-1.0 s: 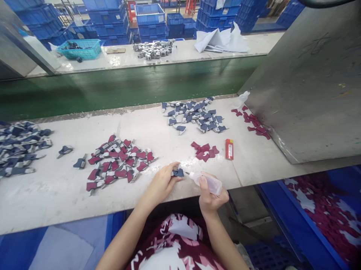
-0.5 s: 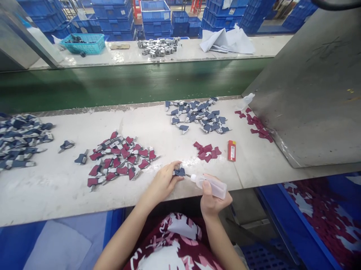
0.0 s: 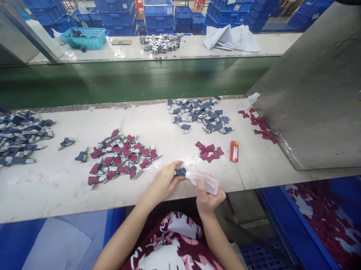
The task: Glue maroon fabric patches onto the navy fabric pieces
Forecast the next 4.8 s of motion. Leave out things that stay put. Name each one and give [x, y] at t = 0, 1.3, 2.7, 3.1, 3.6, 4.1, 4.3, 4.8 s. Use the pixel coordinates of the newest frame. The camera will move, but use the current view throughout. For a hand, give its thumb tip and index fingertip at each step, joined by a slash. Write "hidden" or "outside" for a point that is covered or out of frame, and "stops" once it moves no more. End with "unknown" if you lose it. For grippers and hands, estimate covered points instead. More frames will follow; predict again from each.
clear plastic glue bottle: [204, 181] [221, 180] [187, 155] stops
navy and grey fabric piece: [180, 172] [180, 172] [176, 173] [176, 173] [178, 176] [181, 180] [183, 180] [186, 180]
maroon fabric patch: [204, 156] [204, 156] [203, 155] [186, 174] [181, 176] [184, 182] [185, 184] [187, 183]
left hand: [180, 175]/[185, 164] [181, 175]/[184, 163] [177, 176]/[177, 171] [177, 177]/[180, 170] [180, 180]/[182, 173] [184, 183]/[184, 176] [184, 185]/[187, 178] [184, 184]/[189, 177]
right hand: [197, 178]/[197, 174] [215, 176]/[219, 175] [204, 159]/[200, 154] [186, 176]/[186, 167] [183, 178]/[183, 176] [187, 181]/[184, 170] [188, 180]/[184, 176] [189, 180]/[184, 174]

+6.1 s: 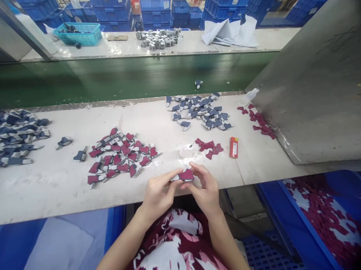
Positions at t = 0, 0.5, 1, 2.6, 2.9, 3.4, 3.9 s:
clear plastic glue bottle: [187, 152] [187, 152] [187, 152] hidden [217, 172] [211, 174] [208, 172]
navy and grey fabric piece: [199, 84] [199, 84] [199, 84] [167, 99] [184, 163] [182, 172] [183, 171]
left hand: [178, 179]/[186, 170] [184, 184]/[190, 182] [186, 183]/[187, 179] [160, 96]/[160, 102] [174, 152]/[173, 161] [179, 172]/[179, 169] [180, 171]/[180, 169]
right hand: [183, 178]/[187, 164] [189, 182]/[181, 184] [187, 181]/[181, 188] unknown

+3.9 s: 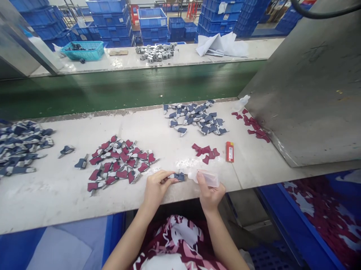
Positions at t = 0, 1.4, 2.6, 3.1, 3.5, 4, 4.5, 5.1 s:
clear plastic glue bottle: [205, 177] [201, 179] [217, 184] [236, 161] stops
maroon fabric patch: [206, 160] [206, 160] [206, 160] [206, 160] [206, 160] [206, 158] [189, 171] [179, 175]
right hand: [197, 173]/[197, 174] [194, 173]/[193, 174] [208, 176]/[210, 176] [227, 161]/[243, 158] [228, 159]/[248, 156] [205, 160]/[204, 157] [196, 169]/[190, 169] [186, 175]/[183, 174]

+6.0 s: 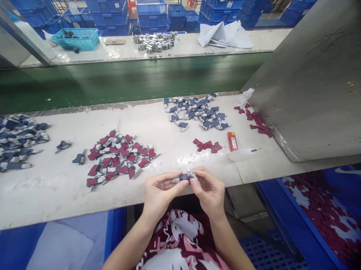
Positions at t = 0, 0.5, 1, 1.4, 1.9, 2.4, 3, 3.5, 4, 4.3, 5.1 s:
clear plastic glue bottle: [240, 155] [240, 155] [240, 155] [240, 155] [240, 155] [240, 155] [240, 155] [240, 155] [240, 158] [250, 179] [207, 175]
navy and grey fabric piece: [184, 177] [187, 178] [188, 180] [189, 179] [185, 181] [183, 183] [161, 175] hidden hidden hidden hidden
maroon fabric patch: hidden hidden hidden hidden [187, 178] [185, 181] [165, 176] hidden hidden hidden hidden
navy and grey fabric piece: [174, 118] [174, 118] [174, 118] [174, 118] [174, 118] [174, 118] [174, 118] [174, 118] [174, 119] [182, 138] [180, 170]
left hand: [188, 182]/[183, 173] [189, 185]/[186, 178] [187, 188]/[187, 181] [184, 185]/[189, 180] [179, 182]/[185, 174] [179, 184]/[186, 180] [161, 176]/[160, 170] [138, 123]/[138, 117] [172, 126]/[178, 116] [186, 144]/[188, 138] [179, 172]/[179, 168]
right hand: [189, 178]/[187, 176] [190, 181]/[185, 175] [189, 181]/[183, 177] [190, 180]/[183, 176] [185, 182]/[190, 168] [188, 182]/[184, 185] [182, 177]/[178, 180] [217, 159]/[226, 155] [218, 158]/[236, 152] [235, 168]/[247, 167] [199, 171]/[199, 170]

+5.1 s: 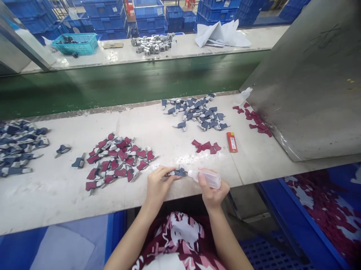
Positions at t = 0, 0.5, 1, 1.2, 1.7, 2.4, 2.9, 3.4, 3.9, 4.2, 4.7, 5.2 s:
clear plastic glue bottle: [205, 177] [206, 176] [210, 180] [212, 181] [201, 177] [204, 178] [213, 178] [181, 152] stops
navy and grey fabric piece: [179, 173] [179, 172] [179, 172] [179, 173] [177, 172] [178, 173] [177, 172] [172, 172] [170, 171] [172, 170] [176, 172] [178, 176]
maroon fabric patch: hidden hidden hidden hidden hidden hidden hidden hidden [202, 146] [201, 149] [178, 173] [182, 176]
left hand: [177, 174]/[178, 170] [177, 174]/[178, 170] [178, 174]/[178, 171] [178, 173]/[178, 171] [177, 174]/[175, 170] [177, 174]/[174, 169] [177, 174]/[173, 168] [171, 173]/[172, 171] [170, 175]/[168, 171] [174, 174]/[170, 169] [180, 177]/[177, 170] [181, 179]/[175, 168]
right hand: [198, 173]/[198, 172] [199, 172]/[199, 170] [203, 174]/[202, 174] [205, 176]/[204, 175] [194, 173]/[194, 171] [197, 172]/[196, 176] [205, 174]/[207, 173] [176, 157]/[182, 143] [199, 147]/[199, 144] [197, 148]/[199, 152] [181, 169]/[183, 171] [185, 175]/[183, 167]

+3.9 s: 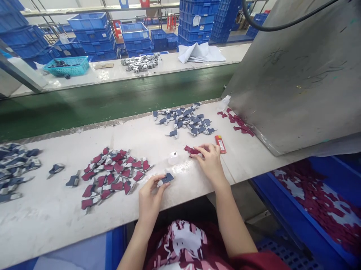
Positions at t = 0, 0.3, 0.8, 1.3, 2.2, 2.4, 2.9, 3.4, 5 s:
navy and grey fabric piece: [166, 178] [168, 177] [172, 178] [174, 181] [176, 188] [175, 187] [177, 181] [174, 188] hidden
maroon fabric patch: [195, 151] [194, 154] [174, 179] [178, 182] [180, 191] [179, 191] [177, 188] [176, 186] hidden
left hand: [167, 183]/[165, 179] [170, 181]/[166, 176] [176, 183]/[173, 176] [176, 185]/[171, 174] [178, 194]/[172, 178] [176, 194]/[171, 178] [171, 192]/[176, 181] [170, 192]/[174, 182] unknown
right hand: [192, 152]/[191, 149] [189, 154]/[192, 157] [176, 175]/[179, 176] [180, 180]/[178, 173] [182, 185]/[176, 183] [180, 185]/[175, 182] [175, 186]/[175, 178] [173, 191]/[176, 177] [171, 103]/[170, 100]

